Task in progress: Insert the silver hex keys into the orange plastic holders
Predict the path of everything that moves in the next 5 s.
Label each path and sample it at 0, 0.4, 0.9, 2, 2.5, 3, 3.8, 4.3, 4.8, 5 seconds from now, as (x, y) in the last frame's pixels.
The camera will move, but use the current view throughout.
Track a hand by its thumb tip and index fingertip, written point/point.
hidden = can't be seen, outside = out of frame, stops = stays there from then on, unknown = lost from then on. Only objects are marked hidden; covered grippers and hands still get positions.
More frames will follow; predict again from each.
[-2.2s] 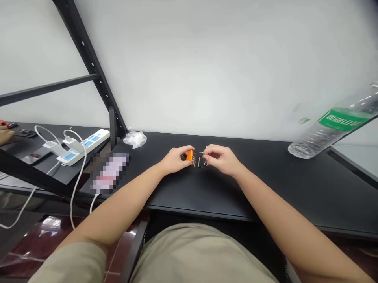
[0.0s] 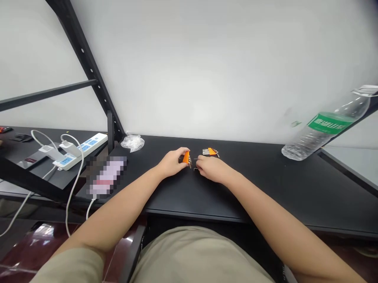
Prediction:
orange plastic hex key holder: (186, 158) (186, 157) (190, 160) (190, 157) (193, 156) (193, 156) (195, 160) stops
small silver hex key: (195, 165) (196, 158) (195, 156) (196, 157) (199, 154) (197, 154) hidden hidden hidden hidden
left hand: (187, 164)/(191, 151) (187, 163)/(191, 150) (190, 167)/(195, 154) (190, 161)/(193, 150) (192, 161)/(195, 150) (193, 159)/(196, 150) (195, 161)/(202, 156) (196, 168)/(201, 160) (197, 168)/(200, 156) (196, 169)/(199, 153)
right hand: (202, 169)/(202, 171) (201, 159)/(199, 155) (198, 157)/(198, 156) (198, 154)/(199, 156) (202, 149)/(194, 155) (200, 149)/(197, 150) (205, 144)/(199, 155) (199, 156)/(207, 168) (200, 154)/(206, 164) (203, 157)/(210, 167)

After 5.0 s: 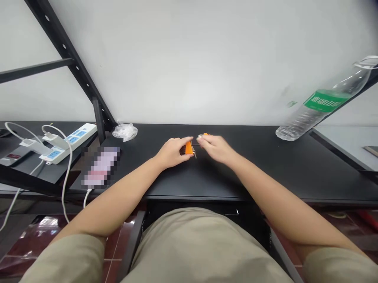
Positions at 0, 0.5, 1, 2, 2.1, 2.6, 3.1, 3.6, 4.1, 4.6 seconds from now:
orange plastic hex key holder: (189, 148) (189, 153) (184, 148) (185, 151) (184, 149) (186, 152) (184, 158) (185, 154) (184, 154) (180, 157)
small silver hex key: hidden hidden (201, 140) (194, 145) (193, 144) (193, 145) (192, 145) (191, 146) hidden hidden
small silver hex key: hidden (199, 144) (199, 144) (199, 144) (199, 144) (199, 144) (199, 144) (194, 143) (191, 142) (194, 136)
left hand: (192, 157)/(194, 140) (192, 159)/(197, 144) (189, 157)/(190, 143) (190, 158)/(191, 146) (190, 157)/(191, 145) (191, 159)/(193, 147) (188, 165)/(193, 153) (190, 160)/(192, 148) (186, 152)/(188, 140) (185, 151)/(188, 141)
right hand: (198, 143)/(205, 153) (244, 220)/(238, 221) (210, 142)/(207, 145) (201, 148)/(198, 150) stops

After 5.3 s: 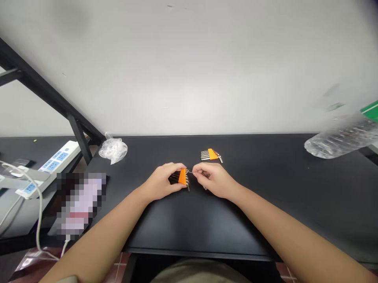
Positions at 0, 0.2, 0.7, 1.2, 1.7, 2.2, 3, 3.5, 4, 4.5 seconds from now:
orange plastic hex key holder: (182, 177) (183, 178) (187, 182) (186, 188) (173, 168) (165, 153) stops
orange plastic hex key holder: (212, 154) (212, 154) (212, 154) (212, 154) (204, 159) (191, 172) (186, 170) (187, 170) (185, 169) (188, 166)
left hand: (184, 185)/(188, 172) (184, 186)/(189, 173) (188, 191)/(192, 175) (189, 197)/(193, 178) (175, 173)/(180, 159) (192, 183)/(193, 169) (187, 178)/(185, 168) (186, 176)/(188, 167) (185, 175)/(185, 167) (185, 166)/(187, 160)
right hand: (197, 175)/(196, 178) (197, 174)/(195, 178) (192, 176)/(193, 175) (196, 171)/(198, 172) (209, 160)/(208, 161) (198, 177)/(198, 178) (207, 169)/(200, 168) (205, 173)/(204, 172) (213, 174)/(209, 174) (197, 171)/(191, 164)

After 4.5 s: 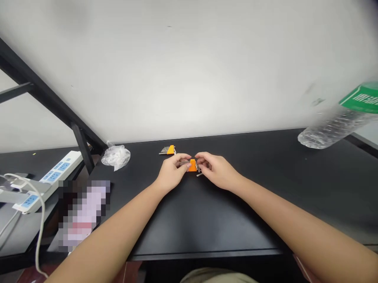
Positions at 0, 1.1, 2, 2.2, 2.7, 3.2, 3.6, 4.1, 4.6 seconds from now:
bunch of large silver hex keys: (200, 172) (209, 170) stops
bunch of thin silver hex keys: hidden hidden hidden hidden (203, 159) (213, 158) (216, 158) (218, 156) (219, 152)
left hand: (190, 164)/(191, 158) (195, 169)/(194, 154) (199, 172)/(202, 160) (201, 173)/(201, 160) (198, 171)/(197, 160) (194, 170)/(192, 158) stops
right hand: (202, 167)/(196, 162) (218, 163)/(213, 165) (202, 162)/(202, 168) (204, 163)/(203, 169) (212, 158)/(212, 162) (221, 158)/(223, 162) (223, 156)/(224, 161) (225, 154)/(225, 159) (226, 155)/(228, 158)

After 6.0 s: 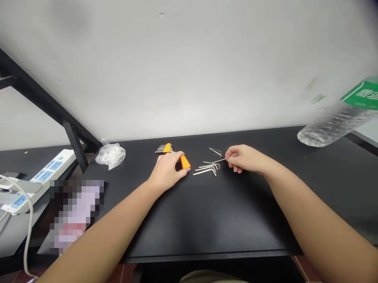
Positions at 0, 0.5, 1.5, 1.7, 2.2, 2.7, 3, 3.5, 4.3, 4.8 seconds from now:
bunch of thin silver hex keys: (215, 151) (215, 151) (215, 151) (215, 151) (208, 150) (195, 165) (197, 164) (204, 166) (209, 165) (210, 165)
right hand: (231, 163)/(228, 162) (212, 172)/(214, 167) (211, 175)/(206, 171) (211, 173)/(205, 171) (218, 155)/(216, 157) (206, 166)/(198, 163) (208, 164)/(200, 164) (212, 164)/(208, 167) (219, 161)/(215, 164) (220, 160)/(214, 159)

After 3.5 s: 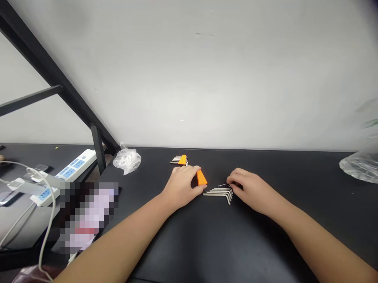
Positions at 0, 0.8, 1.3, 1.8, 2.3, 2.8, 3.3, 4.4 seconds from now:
bunch of large silver hex keys: (219, 193) (219, 193) (219, 193) (219, 193) (219, 193) (219, 193) (219, 192) (227, 198)
bunch of thin silver hex keys: (223, 185) (228, 184) (230, 184) (231, 189) (238, 186) (232, 186) hidden hidden
left hand: (205, 187)/(203, 171) (205, 186)/(203, 171) (204, 184)/(202, 171) (204, 183)/(201, 169) (203, 183)/(207, 168) (205, 185)/(208, 170) (205, 185)/(209, 170) (209, 182)/(205, 163)
right hand: (233, 184)/(228, 187) (242, 182)/(235, 185) (243, 181)/(234, 178) (241, 186)/(232, 189) (240, 179)/(239, 181) (241, 192)/(234, 190) (229, 199)/(220, 192) (237, 180)/(235, 179)

